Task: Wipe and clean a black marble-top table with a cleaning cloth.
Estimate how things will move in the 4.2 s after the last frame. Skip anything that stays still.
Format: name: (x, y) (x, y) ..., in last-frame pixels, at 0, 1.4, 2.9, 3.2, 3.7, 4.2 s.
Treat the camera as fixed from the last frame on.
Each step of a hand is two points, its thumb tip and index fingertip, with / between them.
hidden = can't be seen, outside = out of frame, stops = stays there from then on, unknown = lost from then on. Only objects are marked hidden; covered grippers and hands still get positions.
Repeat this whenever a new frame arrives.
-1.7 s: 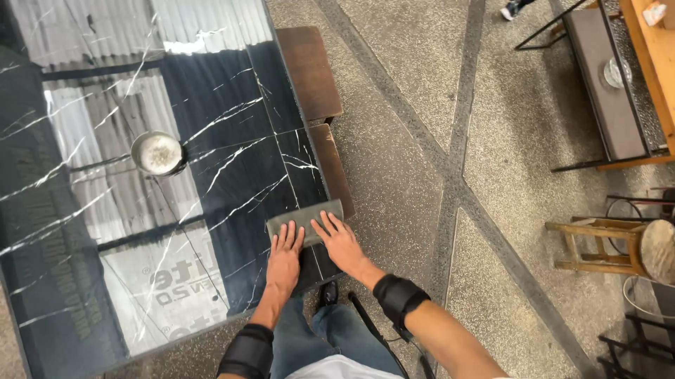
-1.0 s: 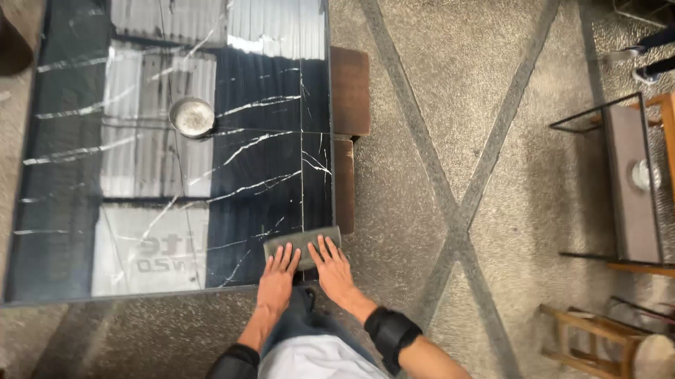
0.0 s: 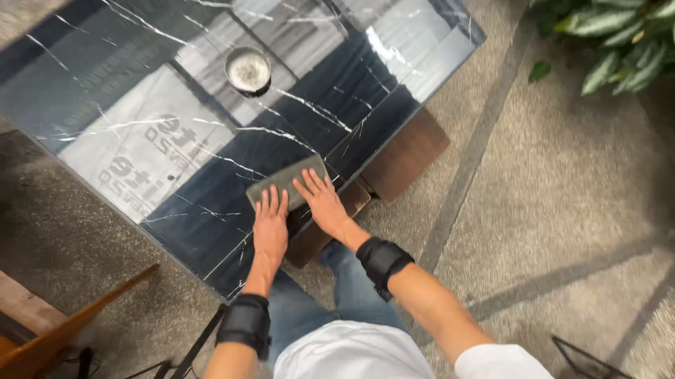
folded gray-green cleaning cloth: (287, 183) (292, 177) (308, 185) (324, 203) (290, 162) (322, 173)
left hand: (280, 217)/(283, 193) (296, 205)/(290, 183) (311, 217)/(306, 189) (330, 228)/(323, 208) (295, 191)/(289, 168) (326, 198)/(319, 177)
right hand: (316, 205)/(294, 182) (323, 182)/(295, 169) (338, 187)/(311, 177) (354, 205)/(328, 196) (322, 166)/(293, 154) (352, 175)/(324, 165)

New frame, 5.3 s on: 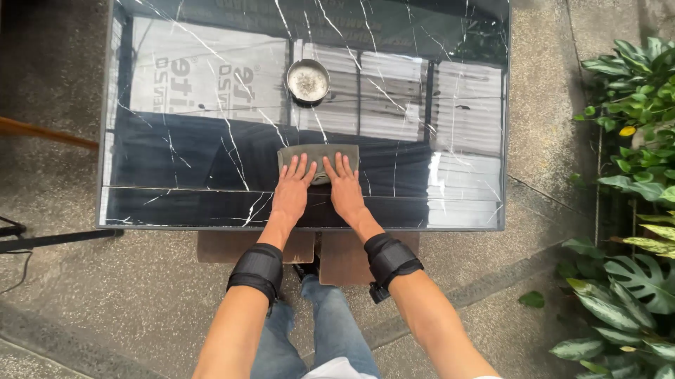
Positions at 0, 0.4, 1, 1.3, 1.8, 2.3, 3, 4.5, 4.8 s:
folded gray-green cleaning cloth: (319, 163) (327, 214) (343, 181) (348, 155) (362, 203) (376, 202) (391, 164) (409, 153) (416, 194)
left hand: (299, 188)/(314, 164) (310, 235)/(322, 214) (324, 205)/(339, 181) (335, 177)/(346, 154) (347, 223)/(359, 203) (356, 226)/(372, 203) (371, 189)/(388, 163) (394, 175)/(407, 153) (399, 214)/(412, 192)
right hand: (339, 188)/(326, 159) (348, 237)/(335, 210) (363, 206)/(351, 176) (368, 177)/(357, 150) (382, 226)/(370, 198) (394, 227)/(384, 198) (407, 184)/(398, 158) (425, 175)/(416, 148) (431, 214)/(424, 188)

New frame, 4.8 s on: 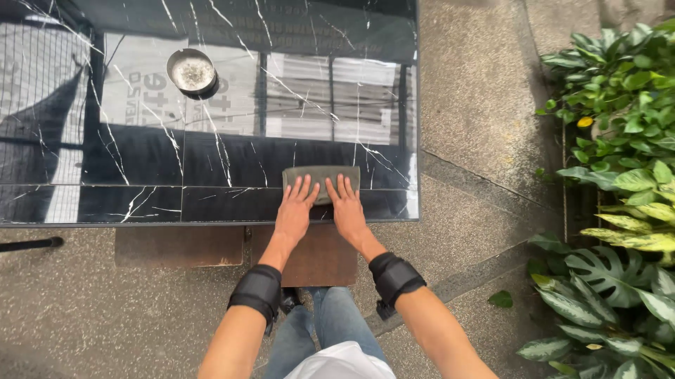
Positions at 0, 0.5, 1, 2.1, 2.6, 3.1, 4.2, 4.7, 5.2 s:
folded gray-green cleaning cloth: (322, 183) (333, 209) (347, 157) (345, 205) (351, 150) (361, 199) (359, 152) (394, 176) (387, 170)
left hand: (305, 205)/(317, 182) (317, 230)/(330, 209) (331, 177)/(344, 156) (327, 225)/(340, 204) (334, 179)/(346, 153) (346, 220)/(358, 199) (362, 176)/(357, 156) (399, 199)/(389, 180) (401, 190)/(387, 173)
right hand: (340, 204)/(328, 176) (352, 231)/(340, 203) (364, 178)/(355, 151) (364, 228)/(351, 201) (370, 176)/(356, 148) (381, 220)/(369, 194) (385, 162)/(363, 145) (423, 175)/(398, 169) (413, 162)/(389, 161)

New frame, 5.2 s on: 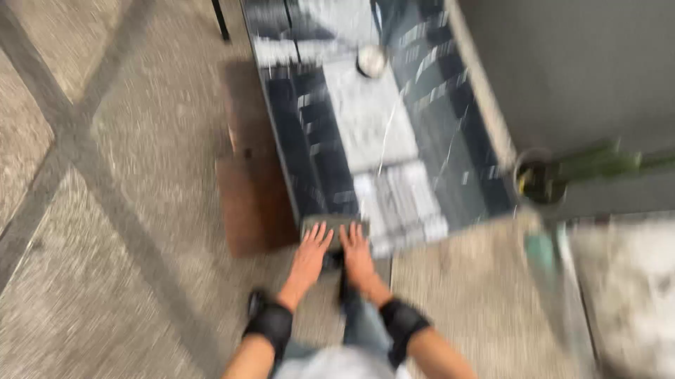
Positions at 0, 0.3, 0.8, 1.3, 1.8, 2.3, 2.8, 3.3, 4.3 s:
folded gray-green cleaning cloth: (334, 230) (343, 201) (362, 256) (347, 220) (340, 203) (347, 250) (336, 201) (351, 218) (375, 180)
left hand: (319, 251)/(332, 230) (334, 220)/(338, 200) (355, 279)/(357, 259) (342, 241)/(344, 221) (336, 224)/(337, 205) (340, 274)/(343, 254) (333, 224)/(334, 205) (346, 241)/(348, 221) (372, 199)/(374, 179)
right hand: (351, 254)/(343, 228) (359, 215)/(347, 195) (381, 273)/(367, 250) (365, 235)/(352, 213) (358, 218)/(345, 196) (366, 267)/(350, 244) (354, 218)/(340, 196) (369, 234)/(355, 212) (392, 194)/(380, 173)

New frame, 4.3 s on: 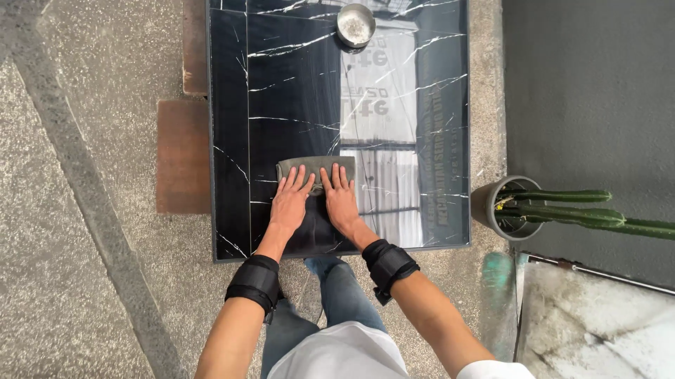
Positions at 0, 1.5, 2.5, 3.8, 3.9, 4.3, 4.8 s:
folded gray-green cleaning cloth: (315, 175) (342, 177) (361, 214) (376, 225) (381, 212) (386, 175) (389, 221)
left hand: (305, 195)/(313, 174) (332, 198)/(340, 178) (348, 235)/(357, 216) (363, 244)/(373, 225) (370, 231)/(379, 213) (378, 194)/(387, 175) (380, 240)/(389, 220)
right hand: (332, 194)/(324, 168) (357, 197)/(349, 171) (374, 236)/(367, 209) (393, 248)/(383, 220) (396, 233)/(389, 206) (400, 194)/(393, 169) (404, 240)/(397, 214)

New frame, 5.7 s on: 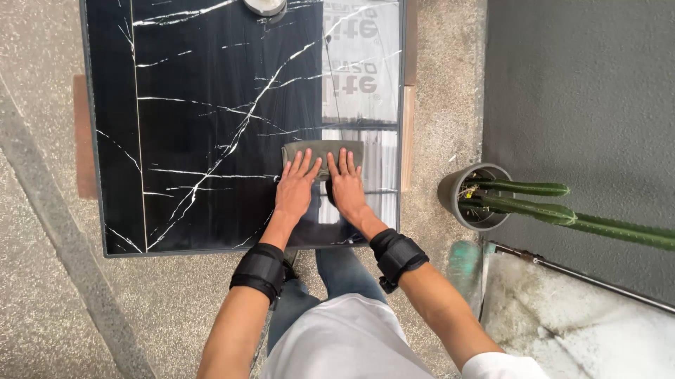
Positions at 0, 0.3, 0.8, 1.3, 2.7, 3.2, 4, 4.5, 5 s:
folded gray-green cleaning cloth: (323, 159) (322, 168) (332, 233) (345, 183) (366, 191) (365, 170) (392, 206) (355, 180) (355, 174)
left hand: (308, 181)/(319, 160) (311, 190)/(320, 169) (319, 253)/(329, 234) (330, 210)/(342, 184) (358, 215)/(364, 193) (365, 196)/(364, 173) (405, 232)/(391, 211) (374, 198)/(357, 184) (373, 194)/(356, 179)
right hand: (339, 182)/(331, 154) (339, 189)/(330, 162) (349, 254)/(340, 227) (361, 205)/(351, 177) (384, 208)/(371, 184) (386, 180)/(368, 161) (423, 208)/(394, 201) (380, 170)/(354, 173) (380, 163)/(354, 168)

